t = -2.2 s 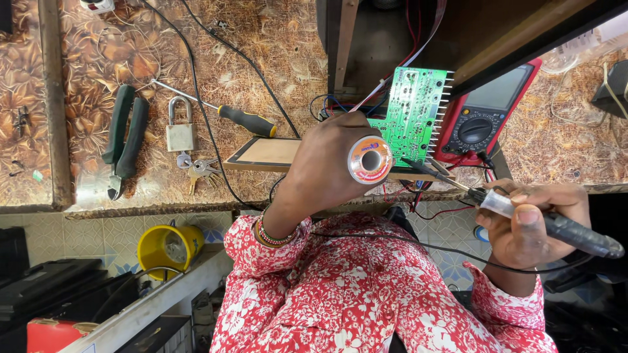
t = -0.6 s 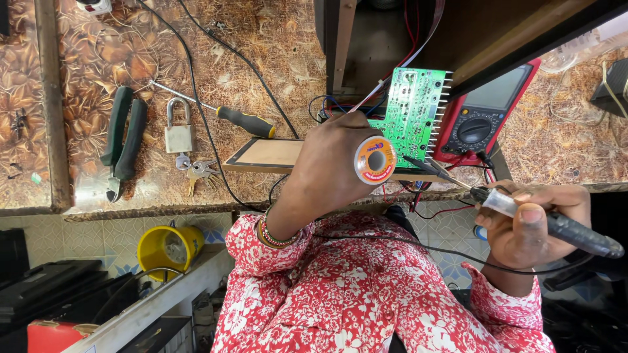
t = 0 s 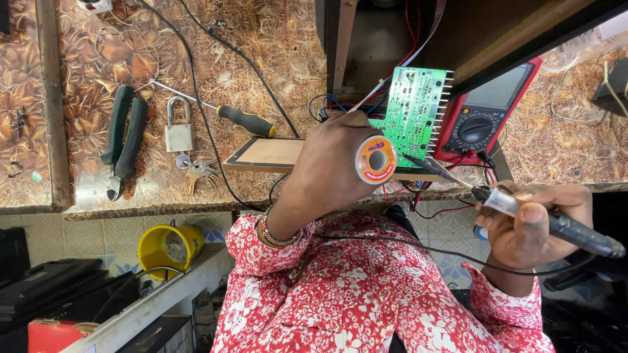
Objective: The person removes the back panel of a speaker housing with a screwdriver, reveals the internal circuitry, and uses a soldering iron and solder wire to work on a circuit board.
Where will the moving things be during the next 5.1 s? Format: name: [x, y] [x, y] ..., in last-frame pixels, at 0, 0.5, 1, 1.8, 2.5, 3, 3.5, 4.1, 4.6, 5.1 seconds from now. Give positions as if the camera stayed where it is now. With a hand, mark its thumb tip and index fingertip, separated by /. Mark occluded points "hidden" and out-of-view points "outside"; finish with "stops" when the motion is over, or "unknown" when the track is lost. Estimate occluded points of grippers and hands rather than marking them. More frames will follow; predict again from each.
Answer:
left hand: [387, 168]/[373, 163] [386, 169]/[374, 160] [387, 168]/[373, 160] [387, 170]/[377, 155] [388, 169]/[377, 155] [386, 171]/[377, 156] [386, 171]/[380, 150] [385, 168]/[384, 150] [404, 162]/[389, 150] [409, 158]/[387, 151]
right hand: [534, 207]/[532, 202] [529, 201]/[531, 200] [535, 198]/[533, 195] [532, 201]/[532, 198] [526, 208]/[528, 201] [525, 213]/[526, 202] [541, 218]/[538, 203] [551, 215]/[544, 204] [537, 211]/[535, 203] [532, 213]/[536, 205]

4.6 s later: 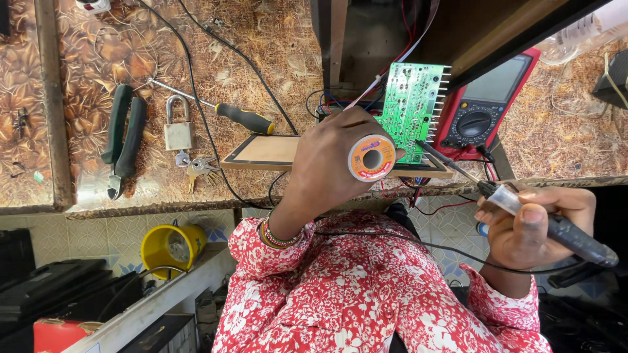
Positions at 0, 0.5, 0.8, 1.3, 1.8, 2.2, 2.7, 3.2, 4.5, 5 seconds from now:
black-handled soldering iron: [515, 205] [515, 209] [515, 206] [541, 210] [537, 211] [523, 211] [516, 210] stops
solder wire spool with orange label: [372, 158] [369, 156] [347, 143] [352, 147] [377, 162] stops
left hand: [401, 160]/[386, 147] [406, 155]/[384, 148] [402, 145]/[379, 126] [391, 151]/[385, 138] [390, 154]/[389, 145] [393, 161]/[381, 151] [394, 162]/[380, 151] [393, 162]/[378, 152] [392, 154]/[378, 154] [387, 163]/[377, 155]
right hand: [536, 208]/[535, 199] [532, 210]/[536, 201] [534, 205]/[535, 203] [571, 220]/[567, 204] [563, 215]/[557, 202] [546, 215]/[545, 206] [536, 213]/[539, 206] [533, 210]/[535, 202] stops

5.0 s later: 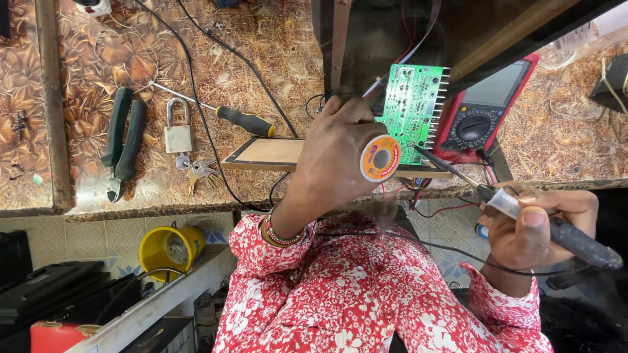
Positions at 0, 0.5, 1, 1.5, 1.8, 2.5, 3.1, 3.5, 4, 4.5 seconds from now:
black-handled soldering iron: [515, 210] [515, 210] [522, 212] [508, 213] [505, 212] [531, 211] [529, 182] stops
left hand: [388, 164]/[378, 156] [392, 156]/[380, 154] [392, 164]/[378, 155] [390, 161]/[382, 153] [391, 159]/[378, 157] [393, 165]/[384, 149] stops
right hand: [535, 209]/[535, 200] [535, 210]/[534, 202] [544, 214]/[544, 206] [530, 215]/[533, 209] [525, 217]/[531, 207] [558, 217]/[560, 202] [556, 188]/[550, 175] [553, 185]/[546, 172] stops

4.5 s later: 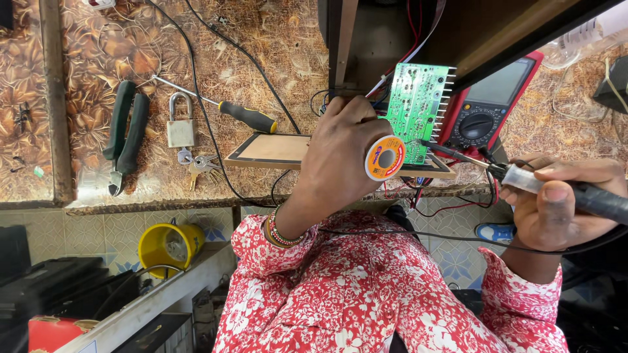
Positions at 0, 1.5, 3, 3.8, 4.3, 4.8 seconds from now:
black-handled soldering iron: [530, 182] [496, 224] [503, 223] stops
right hand: [554, 184]/[550, 175] [508, 234]/[503, 221] [516, 235]/[511, 223] [524, 234]/[514, 222] [521, 234]/[514, 221] [515, 230]/[512, 222]

